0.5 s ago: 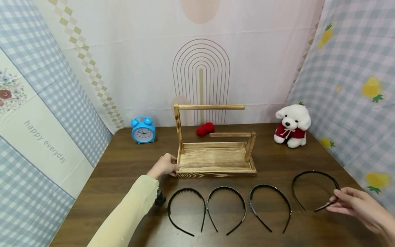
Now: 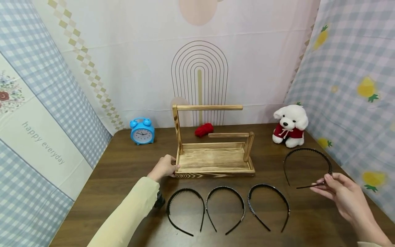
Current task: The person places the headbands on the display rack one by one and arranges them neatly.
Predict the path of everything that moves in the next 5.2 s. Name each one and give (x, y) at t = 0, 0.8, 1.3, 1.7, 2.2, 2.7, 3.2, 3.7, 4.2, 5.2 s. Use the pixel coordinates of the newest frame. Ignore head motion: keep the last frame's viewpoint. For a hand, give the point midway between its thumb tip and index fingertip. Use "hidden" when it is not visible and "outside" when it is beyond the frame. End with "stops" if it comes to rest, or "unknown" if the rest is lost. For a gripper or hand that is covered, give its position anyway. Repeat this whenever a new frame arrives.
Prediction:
black toothed headband: (309, 150) (299, 127) (289, 118) (278, 110) (268, 104) (257, 101) (248, 100) (239, 101) (229, 100) (210, 103)
right hand: (324, 177) (309, 156) (295, 146) (285, 138) (272, 131) (259, 126) (250, 125) (239, 125) (229, 124) (212, 127)

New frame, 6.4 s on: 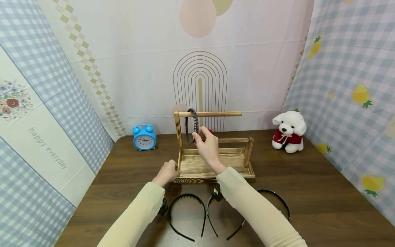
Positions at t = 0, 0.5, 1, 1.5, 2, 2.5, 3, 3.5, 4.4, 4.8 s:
right hand: (196, 135) (191, 136) (191, 135) (198, 138) (205, 141) (210, 144) (215, 151) (222, 155) (246, 163) (257, 165)

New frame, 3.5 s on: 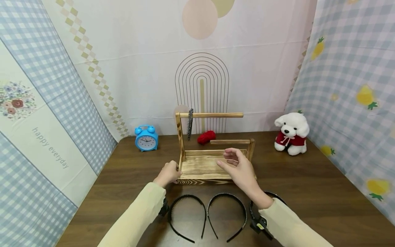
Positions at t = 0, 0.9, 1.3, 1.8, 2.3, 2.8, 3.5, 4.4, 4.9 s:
black headband with bluish beads: (271, 193) (271, 193) (271, 193) (271, 193) (271, 193) (271, 193) (263, 184) (262, 168) (265, 160)
right hand: (222, 156) (247, 164) (258, 167) (268, 176) (278, 188) (286, 209) (284, 206) (280, 196) (279, 187)

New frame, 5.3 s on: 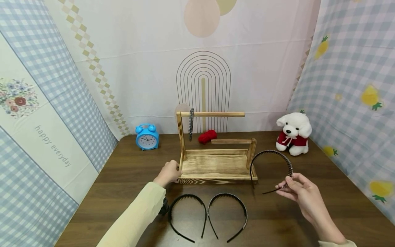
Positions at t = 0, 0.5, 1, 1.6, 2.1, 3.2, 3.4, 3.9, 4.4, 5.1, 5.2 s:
black headband with bluish beads: (273, 152) (277, 141) (279, 136) (275, 133) (267, 129) (261, 120) (261, 118) (259, 115) (258, 113) (254, 110) (254, 110)
right hand: (285, 178) (288, 170) (288, 166) (284, 161) (274, 156) (266, 145) (265, 143) (262, 138) (259, 135) (255, 132) (254, 132)

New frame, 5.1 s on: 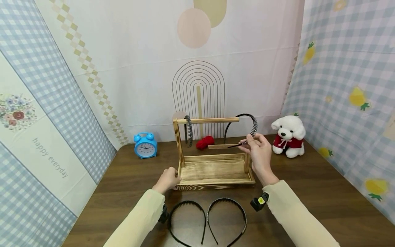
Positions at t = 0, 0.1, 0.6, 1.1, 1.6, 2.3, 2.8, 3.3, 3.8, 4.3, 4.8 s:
black headband with bluish beads: (247, 115) (246, 115) (241, 114) (233, 115) (227, 115) (219, 115) (210, 116) (205, 118) (201, 119) stops
right hand: (249, 135) (248, 136) (243, 135) (234, 136) (228, 135) (219, 135) (211, 138) (206, 139) (202, 140) stops

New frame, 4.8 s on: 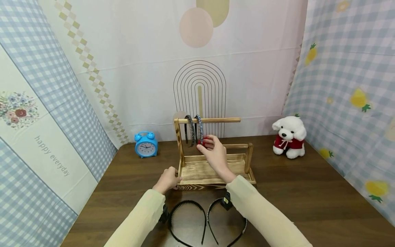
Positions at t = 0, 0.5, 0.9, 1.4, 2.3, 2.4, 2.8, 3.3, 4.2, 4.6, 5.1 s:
black headband with silver trim: (220, 200) (220, 200) (220, 200) (220, 200) (220, 200) (220, 200) (220, 200) (220, 200) (223, 192) (223, 188) (220, 178)
right hand: (203, 140) (212, 145) (218, 149) (222, 160) (230, 182) (231, 184) (235, 194) (242, 211) (239, 211) (237, 207) (235, 198)

